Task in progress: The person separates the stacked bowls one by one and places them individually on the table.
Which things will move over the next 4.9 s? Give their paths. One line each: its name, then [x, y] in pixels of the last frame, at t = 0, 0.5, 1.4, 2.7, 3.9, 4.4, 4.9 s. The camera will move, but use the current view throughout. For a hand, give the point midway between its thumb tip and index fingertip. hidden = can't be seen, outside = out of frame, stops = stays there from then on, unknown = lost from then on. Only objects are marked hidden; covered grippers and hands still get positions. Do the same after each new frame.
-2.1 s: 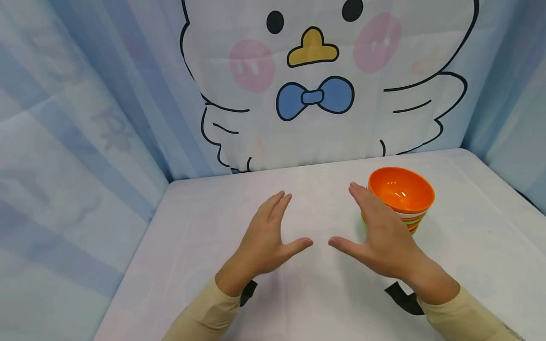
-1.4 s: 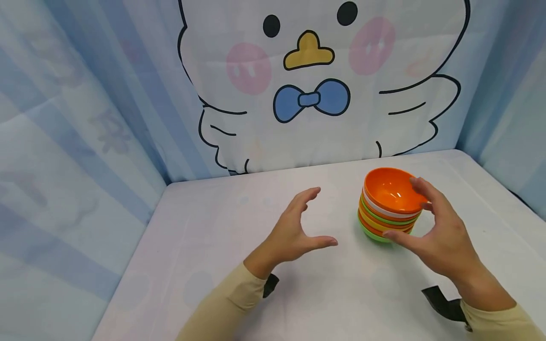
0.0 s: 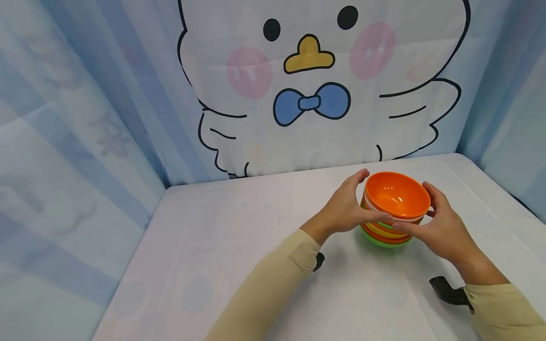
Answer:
orange plastic bowl: [398, 195] [399, 195] [400, 193] [325, 175] [278, 188] [261, 191] [251, 201]
left hand: [379, 191] [389, 191] [390, 188] [319, 173] [273, 188] [258, 190] [247, 199]

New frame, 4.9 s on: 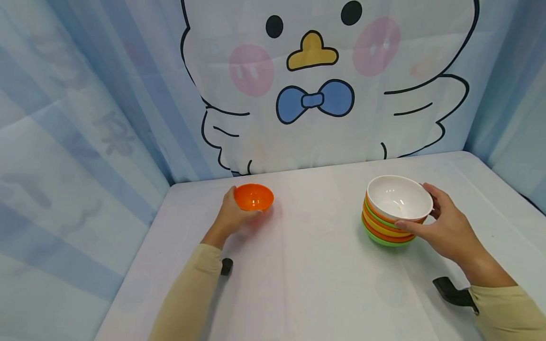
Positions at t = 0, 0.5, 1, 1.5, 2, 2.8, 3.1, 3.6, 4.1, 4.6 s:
orange plastic bowl: [253, 199] [248, 202] [242, 204] [239, 203] stops
left hand: [249, 197] [244, 201] [238, 204] [235, 206] [234, 205] [279, 195] [305, 196] [343, 194] [366, 192] [379, 191]

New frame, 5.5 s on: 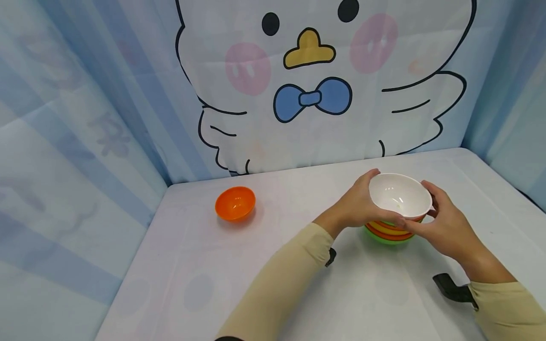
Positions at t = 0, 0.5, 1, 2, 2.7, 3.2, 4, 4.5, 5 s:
white plastic bowl: [400, 196] [399, 195] [399, 194] [367, 175] [316, 181] [299, 186] [285, 192] [281, 195] [282, 199]
left hand: [391, 191] [391, 190] [390, 189] [358, 172] [311, 179] [295, 184] [282, 191] [279, 193] [280, 195]

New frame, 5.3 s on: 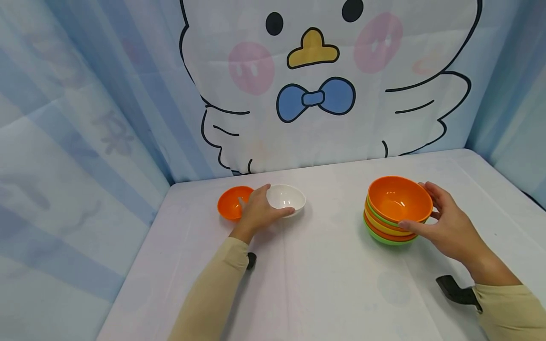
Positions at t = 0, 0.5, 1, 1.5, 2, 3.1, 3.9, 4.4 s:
left hand: [282, 196] [280, 196] [280, 197] [279, 197] [279, 196] [327, 191] [391, 197] [395, 196]

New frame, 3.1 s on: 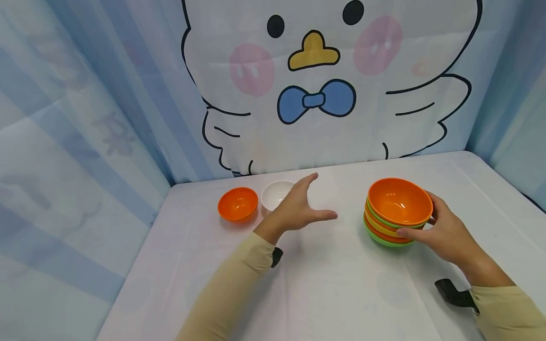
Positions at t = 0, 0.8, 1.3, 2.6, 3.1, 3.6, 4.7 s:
orange plastic bowl: [400, 201] [400, 201] [402, 201] [370, 186] [339, 194] [303, 204] [252, 221]
left hand: [327, 193] [391, 198] [395, 197] [362, 183] [333, 192] [300, 202] [250, 219]

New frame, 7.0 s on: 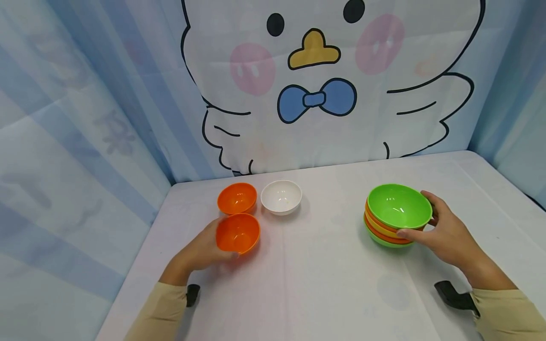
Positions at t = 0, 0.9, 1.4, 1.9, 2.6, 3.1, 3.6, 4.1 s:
left hand: [243, 233] [259, 222] [316, 207] [357, 201] [381, 201] [387, 202] [391, 202] [387, 198]

